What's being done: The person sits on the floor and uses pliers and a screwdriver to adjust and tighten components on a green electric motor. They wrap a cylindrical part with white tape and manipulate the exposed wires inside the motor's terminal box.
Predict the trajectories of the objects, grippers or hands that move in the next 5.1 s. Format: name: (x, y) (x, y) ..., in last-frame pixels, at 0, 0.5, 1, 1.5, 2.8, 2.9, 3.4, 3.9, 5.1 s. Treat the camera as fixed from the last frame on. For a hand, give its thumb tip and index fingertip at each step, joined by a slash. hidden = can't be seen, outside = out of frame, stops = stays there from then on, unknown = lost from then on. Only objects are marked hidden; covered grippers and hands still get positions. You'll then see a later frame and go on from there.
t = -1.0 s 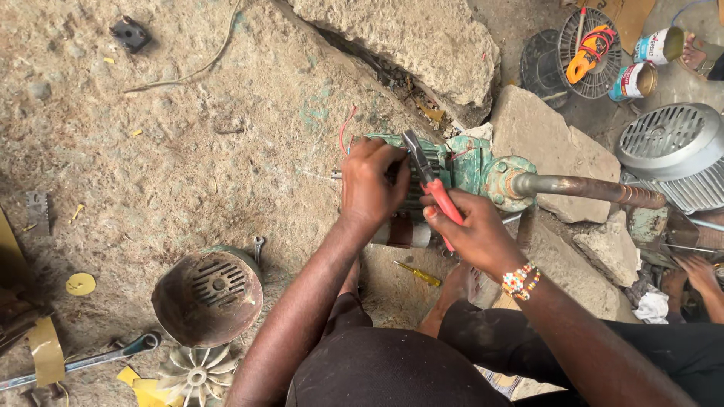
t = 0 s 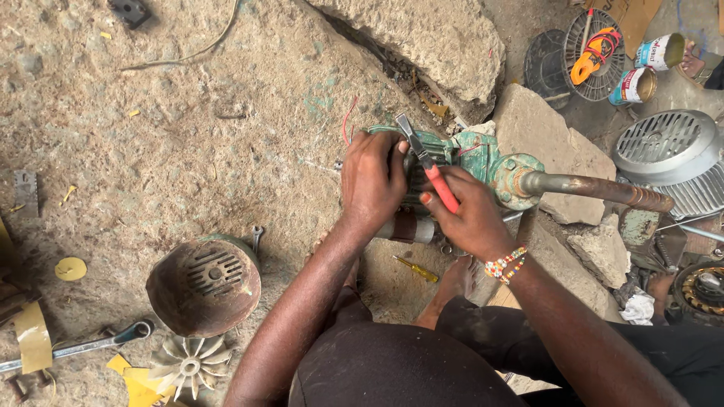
red-handled pliers: (431, 170) (425, 170) (430, 179) (445, 180) (533, 247) stops
red and blue motor wires: (348, 124) (343, 125) (341, 150) (338, 151) (376, 152) stops
thin red capacitor lead wire: (468, 148) (468, 148) (468, 148) hidden (449, 172) (443, 182) (424, 193) (426, 193) (412, 197)
left hand: (400, 144)/(398, 144) (401, 146)/(398, 147) (427, 182)/(390, 170) (401, 161)/(385, 155) (374, 183)/(376, 168) (376, 183)/(379, 173) (405, 201)/(409, 195) (414, 203)/(417, 194) (401, 203)/(404, 197)
right hand: (422, 198)/(430, 191) (427, 194)/(433, 192) (424, 200)/(426, 189) (436, 196)/(426, 188) (438, 181)/(442, 175) (434, 191)/(440, 184) (407, 204)/(413, 186) (419, 195)/(419, 185) (427, 238)/(431, 233)

